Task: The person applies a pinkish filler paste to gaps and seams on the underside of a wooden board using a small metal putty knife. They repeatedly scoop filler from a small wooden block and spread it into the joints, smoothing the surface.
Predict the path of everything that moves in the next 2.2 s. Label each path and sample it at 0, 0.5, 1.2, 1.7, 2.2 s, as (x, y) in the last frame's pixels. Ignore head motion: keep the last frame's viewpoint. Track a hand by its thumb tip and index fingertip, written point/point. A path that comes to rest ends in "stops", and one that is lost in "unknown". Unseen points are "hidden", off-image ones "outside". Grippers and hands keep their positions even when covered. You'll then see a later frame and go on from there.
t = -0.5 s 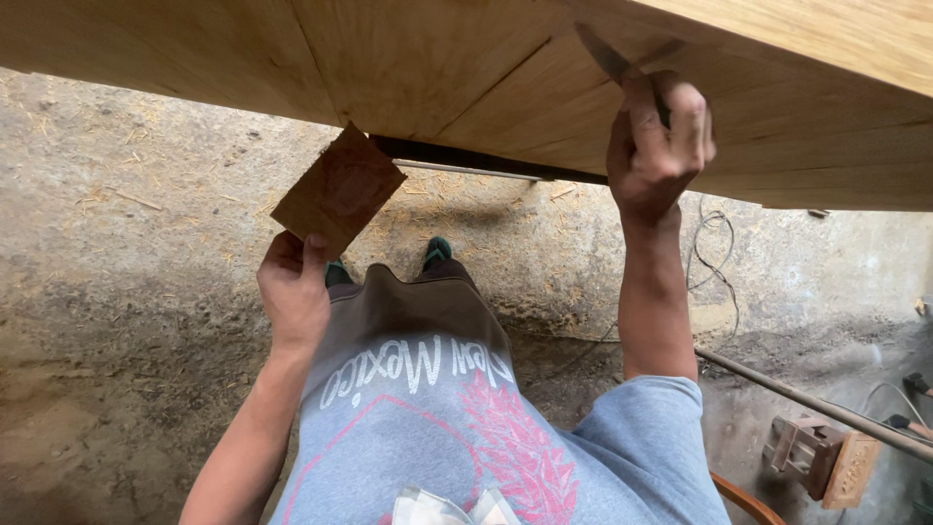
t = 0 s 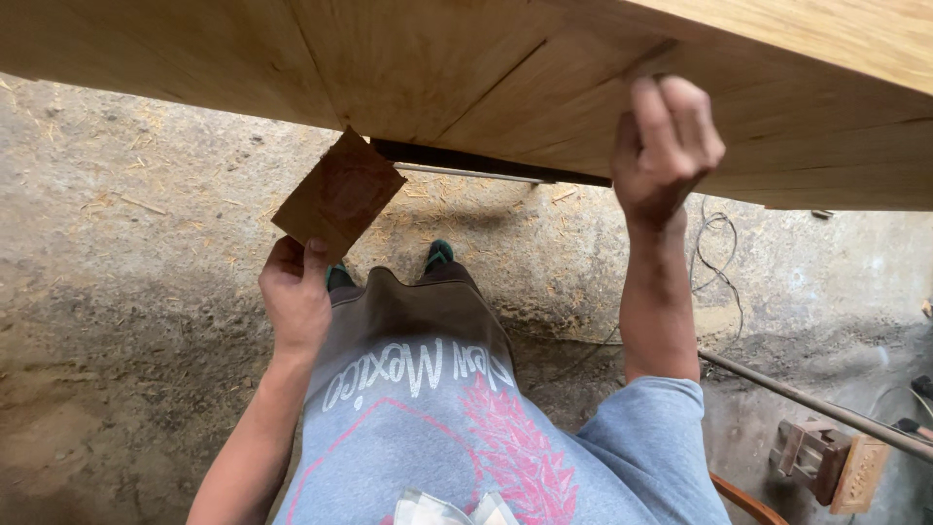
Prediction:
small wooden block with pink filler: (340, 194) (339, 200) (345, 202) (320, 222) outside
small metal putty knife: (624, 73) (618, 67) (464, 166) (381, 218) (67, 309)
left hand: (317, 238)/(322, 238) (317, 240)/(322, 240) (324, 241)/(329, 240) (303, 269)/(321, 264) outside/(24, 353)
right hand: (642, 79)/(633, 66) (646, 78)/(633, 67) (624, 102)/(612, 82) (398, 230)/(384, 225) (119, 305)/(88, 298)

